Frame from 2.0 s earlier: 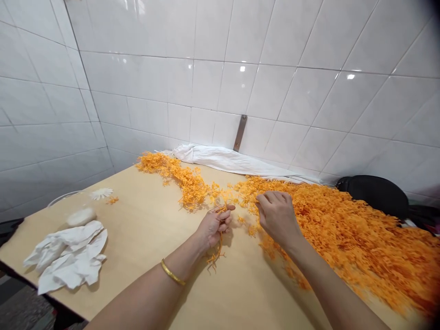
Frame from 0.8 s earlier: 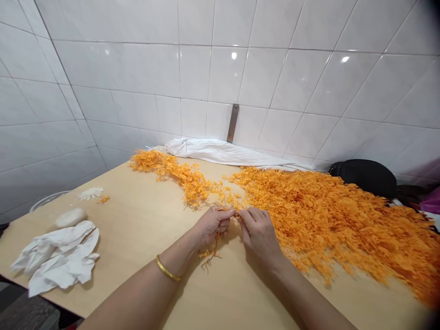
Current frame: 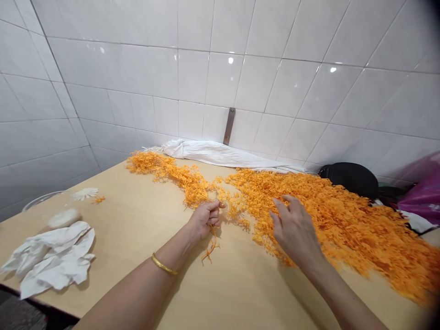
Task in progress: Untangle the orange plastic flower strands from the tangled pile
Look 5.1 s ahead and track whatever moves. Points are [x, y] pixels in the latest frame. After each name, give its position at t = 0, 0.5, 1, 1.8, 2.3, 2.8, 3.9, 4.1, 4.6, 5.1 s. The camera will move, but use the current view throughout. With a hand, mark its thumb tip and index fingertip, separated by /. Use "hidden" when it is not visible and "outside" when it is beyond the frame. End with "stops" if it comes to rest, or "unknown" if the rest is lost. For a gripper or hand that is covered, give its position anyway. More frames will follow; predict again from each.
orange plastic flower strand: [214, 237] [217, 239] [218, 241] [223, 242] [225, 238] [224, 245] [223, 245] [213, 234] [227, 231] [229, 238]
left hand: [220, 202]/[224, 207] [222, 207]/[225, 208] [230, 216]/[225, 215] [233, 220]/[230, 217] [222, 208]/[220, 207] [220, 212]/[216, 210] [230, 212]/[224, 214] [220, 204]/[216, 207] [236, 216]/[231, 220] [232, 214]/[233, 214]
right hand: [272, 211]/[269, 201] [250, 217]/[247, 222] [230, 239]/[221, 236] unknown

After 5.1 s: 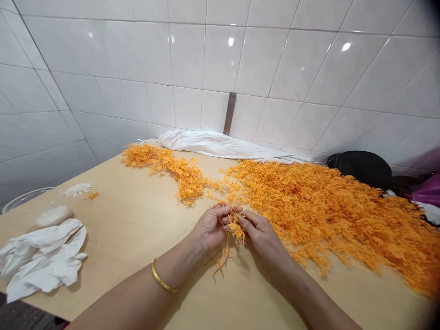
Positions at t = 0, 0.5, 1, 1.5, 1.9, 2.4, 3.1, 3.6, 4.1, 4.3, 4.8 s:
orange plastic flower strand: [230, 235] [223, 227] [223, 229] [225, 233] [224, 231] [224, 233] [220, 234] [220, 234] [217, 230] [216, 228] [211, 232]
left hand: [233, 209]/[233, 209] [236, 203]/[230, 208] [229, 203]/[228, 204] [232, 203]/[234, 205] [231, 202]/[226, 206] [233, 203]/[227, 208] [224, 193]/[219, 199] [231, 200]/[227, 207] unknown
right hand: [239, 217]/[238, 228] [247, 215]/[248, 225] [247, 214]/[244, 210] [239, 218]/[241, 224] [235, 228]/[243, 246] [236, 222]/[237, 229] [288, 233]/[285, 231] [235, 231]/[235, 217] [237, 259]/[229, 263] [271, 221]/[271, 216] [230, 194]/[227, 180]

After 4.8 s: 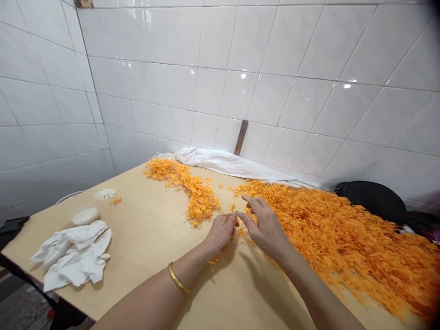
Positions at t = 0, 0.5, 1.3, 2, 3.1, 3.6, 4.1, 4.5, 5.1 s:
orange plastic flower strand: [221, 247] [225, 250] [230, 255] [244, 259] [215, 239] [231, 229] [225, 231] [219, 233] [221, 239]
right hand: [243, 212]/[239, 199] [247, 244]/[244, 256] [252, 223]/[250, 218] [258, 228]/[254, 230] [254, 243]/[246, 227] [257, 207]/[256, 200] [295, 266]/[285, 236] [279, 221]/[276, 210] [252, 230]/[245, 222]

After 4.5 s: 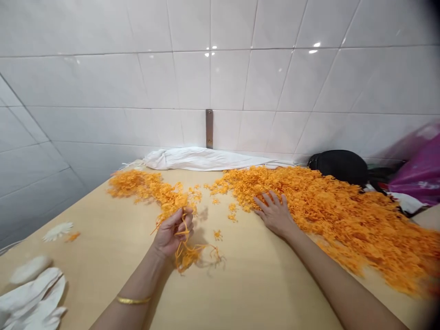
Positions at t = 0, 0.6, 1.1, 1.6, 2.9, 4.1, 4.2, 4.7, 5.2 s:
orange plastic flower strand: [187, 249] [190, 255] [202, 262] [204, 263] [207, 265] [207, 264] [208, 263] [207, 267] [209, 271]
left hand: [185, 210]/[191, 213] [202, 223]/[207, 229] [215, 231]/[218, 246] [214, 231]/[207, 233] [220, 233]/[216, 242] [220, 231]/[216, 241] [220, 232]/[216, 241] [224, 235]/[218, 250] [222, 231]/[227, 247]
right hand: [257, 210]/[254, 199] [228, 230]/[222, 222] [216, 233]/[222, 232] [220, 231]/[219, 229] [221, 231]/[223, 234] [270, 209]/[271, 205] [250, 219]/[248, 213] [260, 211]/[264, 221] [241, 225]/[240, 219]

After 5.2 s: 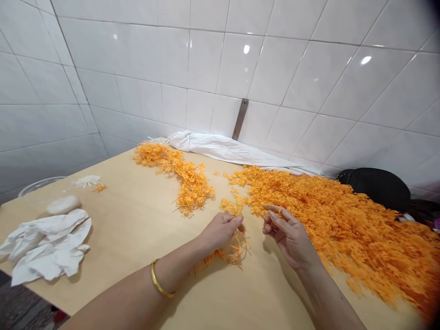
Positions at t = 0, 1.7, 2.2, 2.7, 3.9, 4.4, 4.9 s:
orange plastic flower strand: [225, 251] [223, 258] [222, 260] [220, 260] [224, 274] [226, 267] [211, 272]
left hand: [246, 216]/[246, 234] [248, 219]/[237, 222] [250, 225]/[246, 230] [249, 224]/[246, 229] [250, 239]/[250, 240] [236, 212]/[238, 213] [235, 210]/[232, 214]
right hand: [269, 214]/[265, 209] [279, 212]/[278, 222] [254, 220]/[254, 220] [268, 216]/[262, 220] [249, 225]/[244, 218] [252, 236]/[245, 233] [276, 211]/[280, 224]

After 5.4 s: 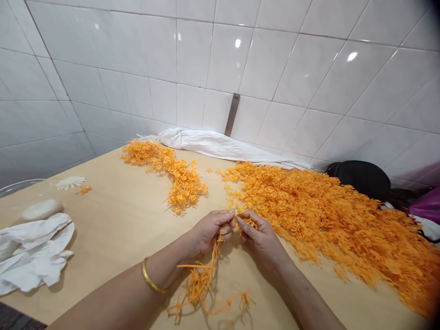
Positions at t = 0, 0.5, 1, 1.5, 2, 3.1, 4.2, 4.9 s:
orange plastic flower strand: [205, 275] [208, 276] [212, 278] [214, 282] [221, 286] [207, 297] [201, 278] [200, 282]
left hand: [236, 211]/[233, 226] [239, 216]/[238, 218] [238, 217]/[236, 220] [230, 211]/[226, 218] [240, 218]/[235, 224] [244, 224]/[239, 231] [241, 219]/[238, 220] [243, 231]/[241, 235]
right hand: [239, 220]/[237, 223] [232, 227]/[232, 232] [245, 221]/[247, 226] [282, 210]/[280, 210] unknown

